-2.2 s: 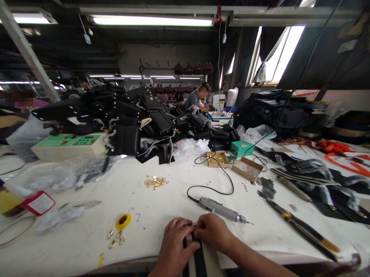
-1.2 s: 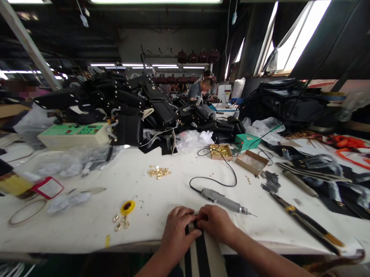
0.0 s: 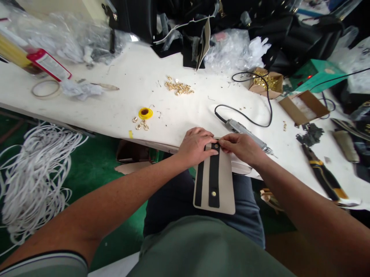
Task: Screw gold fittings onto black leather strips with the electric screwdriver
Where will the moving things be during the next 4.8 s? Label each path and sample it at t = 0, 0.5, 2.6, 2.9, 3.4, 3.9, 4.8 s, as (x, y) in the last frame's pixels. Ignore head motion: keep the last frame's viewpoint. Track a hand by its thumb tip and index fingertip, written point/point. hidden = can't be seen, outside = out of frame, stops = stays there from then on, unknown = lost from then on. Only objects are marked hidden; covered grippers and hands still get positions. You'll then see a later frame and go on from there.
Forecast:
grey electric screwdriver: (246, 134) (245, 134) hidden (263, 119) (259, 113) (259, 113) (263, 110)
right hand: (219, 143)/(219, 148) (248, 141)/(250, 134) unknown

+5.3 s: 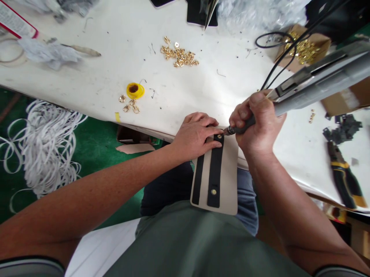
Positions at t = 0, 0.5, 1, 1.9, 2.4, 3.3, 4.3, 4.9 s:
beige and black leather panel with handle: (215, 172) (215, 171) (216, 172) (216, 167) (217, 170) (221, 166) (233, 182) (243, 258)
grey electric screwdriver: (301, 90) (283, 82) (272, 98) (262, 111) (260, 125) stops
left hand: (222, 146)/(222, 134) (222, 147)/(221, 133) (221, 146)/(218, 135) (218, 144)/(221, 127) (216, 142)/(225, 121) (218, 148)/(215, 144) (223, 177)/(227, 183) (231, 247)/(235, 260)
right hand: (251, 91)/(252, 112) (223, 98)/(227, 114) unknown

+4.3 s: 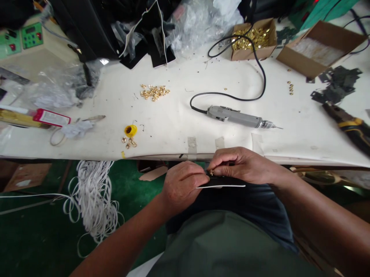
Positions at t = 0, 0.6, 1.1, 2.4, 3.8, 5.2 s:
beige and black leather panel with handle: (215, 181) (224, 250) outside outside (244, 266) outside
left hand: (207, 179)/(210, 183) (216, 242)/(219, 253) outside (231, 271)/outside (232, 267)/(240, 276) outside
right hand: (213, 174)/(209, 174) (232, 244)/(222, 234) outside outside/(246, 276) (250, 263)/(236, 262) outside

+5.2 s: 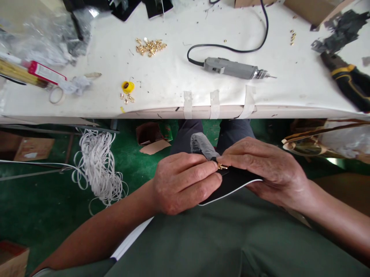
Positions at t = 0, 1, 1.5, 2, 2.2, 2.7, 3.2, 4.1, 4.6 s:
beige and black leather panel with handle: (225, 180) (202, 127) (198, 123) (199, 124) (200, 123) (203, 123) stops
grey electric screwdriver: (234, 69) (234, 69) (234, 69) (234, 69) (234, 69) (234, 69) (234, 69) (229, 39) (223, 1)
left hand: (215, 181)/(220, 180) (198, 113)/(198, 113) (195, 97)/(197, 80) (196, 99)/(199, 90) (198, 99)/(201, 91) (201, 98)/(203, 91) stops
right hand: (234, 178)/(216, 165) (209, 111)/(209, 116) (202, 95)/(208, 98) (201, 94)/(208, 97) (201, 95)/(207, 96) (202, 94)/(207, 87) (203, 90)/(208, 82) unknown

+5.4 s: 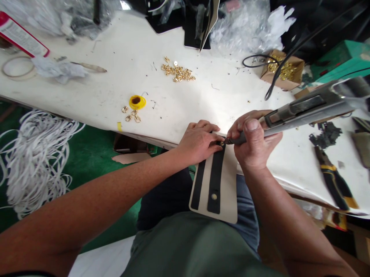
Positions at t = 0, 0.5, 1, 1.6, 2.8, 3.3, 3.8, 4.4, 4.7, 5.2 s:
beige and black leather panel with handle: (215, 178) (215, 177) (215, 177) (215, 177) (216, 178) (216, 177) (216, 177) (214, 178) (213, 169) (214, 170)
grey electric screwdriver: (292, 114) (290, 112) (286, 106) (284, 106) hidden (289, 122) (286, 119) (283, 121) (273, 111) (283, 146)
left hand: (220, 148)/(223, 142) (221, 148)/(222, 142) (221, 148)/(222, 141) (221, 148)/(221, 141) (221, 147)/(223, 141) (222, 147)/(224, 141) (222, 147)/(223, 141) (218, 148)/(219, 141) (215, 146)/(220, 140) (217, 147)/(215, 149)
right hand: (247, 120)/(245, 135) (241, 121)/(239, 135) (234, 120)/(241, 137) (231, 119)/(238, 134) unknown

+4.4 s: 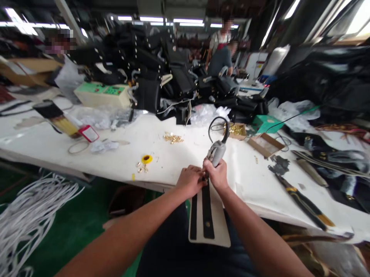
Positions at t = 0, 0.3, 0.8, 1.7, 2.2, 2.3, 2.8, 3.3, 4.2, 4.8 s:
beige and black leather panel with handle: (208, 212) (206, 203) (206, 204) (209, 207) (213, 210) (216, 208) (218, 222) (220, 225) (228, 229) (221, 213)
grey electric screwdriver: (215, 157) (221, 153) (242, 174) stops
left hand: (206, 183)/(206, 178) (204, 182)/(207, 177) (204, 182)/(203, 184) (207, 196)/(207, 190) (214, 195)/(215, 191) (217, 197)/(218, 194) (218, 194)/(220, 199) (214, 191)/(215, 192) (221, 195)/(225, 193) (210, 180)/(211, 180)
right hand: (203, 158)/(207, 165) (217, 158)/(220, 158) (220, 190)/(222, 187) (211, 199)/(210, 192) (218, 196)/(216, 191) (219, 194)/(219, 190) (227, 202)/(227, 197) (229, 203)/(224, 194) (233, 204)/(230, 203) (238, 207)/(239, 217)

